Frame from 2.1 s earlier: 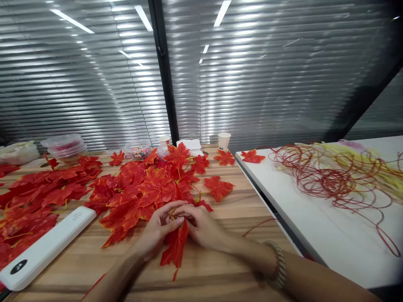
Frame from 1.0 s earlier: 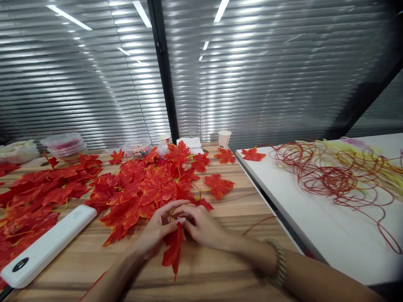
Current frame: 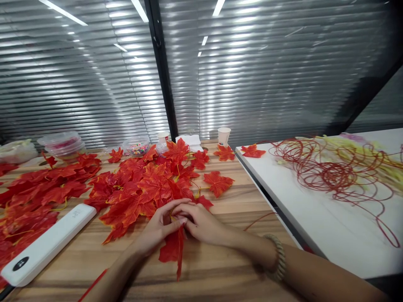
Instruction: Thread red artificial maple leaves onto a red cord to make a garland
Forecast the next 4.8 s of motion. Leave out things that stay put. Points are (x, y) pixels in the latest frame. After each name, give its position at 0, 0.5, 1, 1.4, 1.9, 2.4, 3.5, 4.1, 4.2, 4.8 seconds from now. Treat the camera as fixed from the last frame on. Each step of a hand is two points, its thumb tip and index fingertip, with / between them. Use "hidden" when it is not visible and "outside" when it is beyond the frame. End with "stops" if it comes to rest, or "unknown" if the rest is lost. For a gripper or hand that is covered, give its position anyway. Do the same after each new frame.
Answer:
red cord: (256, 221) (257, 220) (250, 216) (251, 212) (250, 216) (252, 218) (249, 215) (249, 215) (250, 215) (249, 211)
red maple leaf sprig: (174, 245) (174, 245) (172, 234) (169, 227) (164, 224) (163, 226) (167, 227) (170, 228) (171, 228) (179, 222)
left hand: (185, 220)/(189, 200) (184, 220)/(188, 202) (179, 210)/(179, 196) (174, 208)/(174, 196) (171, 206)/(174, 195) (175, 204)/(177, 196) (171, 204)/(173, 198) (169, 211)/(171, 205) (170, 212)/(171, 205) (175, 211)/(177, 204)
right hand: (186, 221)/(170, 219) (184, 220)/(169, 218) (182, 211)/(174, 211) (184, 206)/(179, 205) (183, 210)/(174, 207) (182, 218)/(175, 218) (180, 225)/(171, 218) (172, 237)/(170, 215) (174, 231)/(169, 215) (184, 206)/(180, 209)

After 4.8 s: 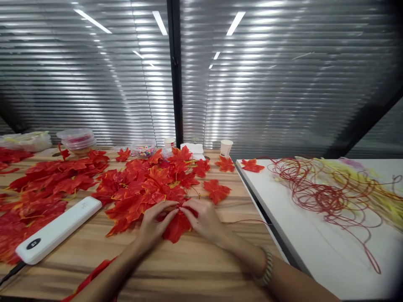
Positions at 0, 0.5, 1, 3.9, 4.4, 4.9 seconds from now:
red cord: (242, 221) (255, 221) (268, 228) (245, 226) (248, 224) (241, 219)
red maple leaf sprig: (178, 223) (185, 233) (190, 229) (155, 215) (157, 210) (171, 210)
left hand: (175, 212)/(177, 206) (177, 220)/(179, 213) (193, 217)/(198, 224) unknown
right hand: (184, 209)/(180, 211) (185, 200)/(184, 208) (186, 197)/(192, 207) (184, 207)/(181, 215) (188, 205)/(184, 210) (197, 202)/(191, 202)

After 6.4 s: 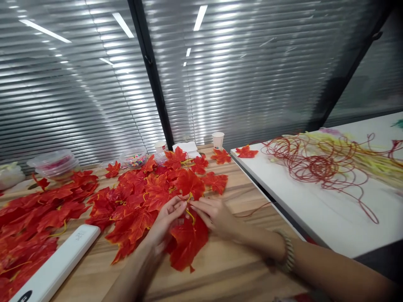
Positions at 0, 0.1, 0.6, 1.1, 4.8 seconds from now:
red cord: (252, 212) (255, 209) (265, 203) (136, 144) hidden
red maple leaf sprig: (188, 226) (189, 227) (145, 176) (72, 109) hidden
left hand: (188, 204)/(188, 199) (186, 205)/(187, 203) (145, 143)/(147, 159) (60, 62)/(74, 87) unknown
right hand: (196, 209)/(188, 207) (196, 210)/(188, 209) (198, 202)/(189, 192) (191, 204)/(181, 201) unknown

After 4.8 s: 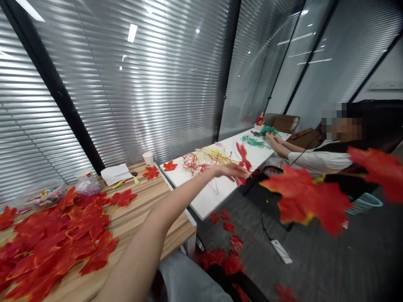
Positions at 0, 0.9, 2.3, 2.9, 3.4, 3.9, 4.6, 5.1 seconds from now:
red cord: (253, 174) (292, 96) (193, 194) (180, 231) (170, 259) (136, 240) (128, 252) (130, 249)
red maple leaf sprig: hidden (296, 113) hidden hidden (208, 233) (180, 221) (163, 198) (163, 198)
red maple leaf sprig: hidden hidden hidden hidden hidden (112, 197) (134, 222) (144, 214)
left hand: (249, 178)/(249, 178) (274, 143)/(276, 146) (153, 216)/(163, 215) unknown

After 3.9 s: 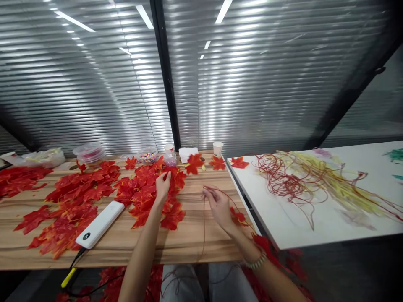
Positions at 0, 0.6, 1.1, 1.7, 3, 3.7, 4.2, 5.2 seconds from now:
red cord: (204, 222) (192, 223) (194, 223) (194, 227) (194, 228) (193, 228) (193, 227) (193, 224)
red maple leaf sprig: (252, 231) (237, 196) stops
red maple leaf sprig: (186, 170) (199, 201) (208, 198) (195, 191) (197, 185) (199, 186) (200, 187) (197, 191)
left hand: (171, 173)/(172, 174) (188, 184)/(190, 188) unknown
right hand: (207, 191)/(202, 189) (195, 185)/(193, 186) (203, 181)/(202, 181) (199, 183)/(197, 184) (197, 186)/(195, 189) stops

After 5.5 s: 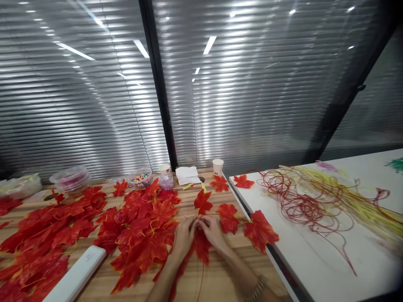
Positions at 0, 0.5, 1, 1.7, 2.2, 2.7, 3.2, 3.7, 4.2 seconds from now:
red cord: (202, 275) (201, 278) (204, 283) (203, 290) (199, 291) (194, 287) (202, 289) (205, 227) (202, 215)
red maple leaf sprig: (201, 224) (197, 231) (195, 233) (196, 235) (196, 236) (200, 232) (220, 201) (224, 201) hidden
left hand: (196, 222)/(200, 217) (198, 222)/(198, 218) (199, 223)/(198, 222) (200, 226)/(197, 223) (202, 225)/(200, 222) (206, 229)/(201, 218) (221, 287)/(228, 269) (200, 231)/(203, 236) (195, 217)/(193, 214)
right hand: (198, 221)/(196, 224) (198, 221)/(200, 219) (198, 223)/(202, 218) (199, 224)/(202, 219) (201, 223)/(202, 221) (204, 219)/(204, 216) (228, 201)/(230, 200) (239, 202)/(238, 203) unknown

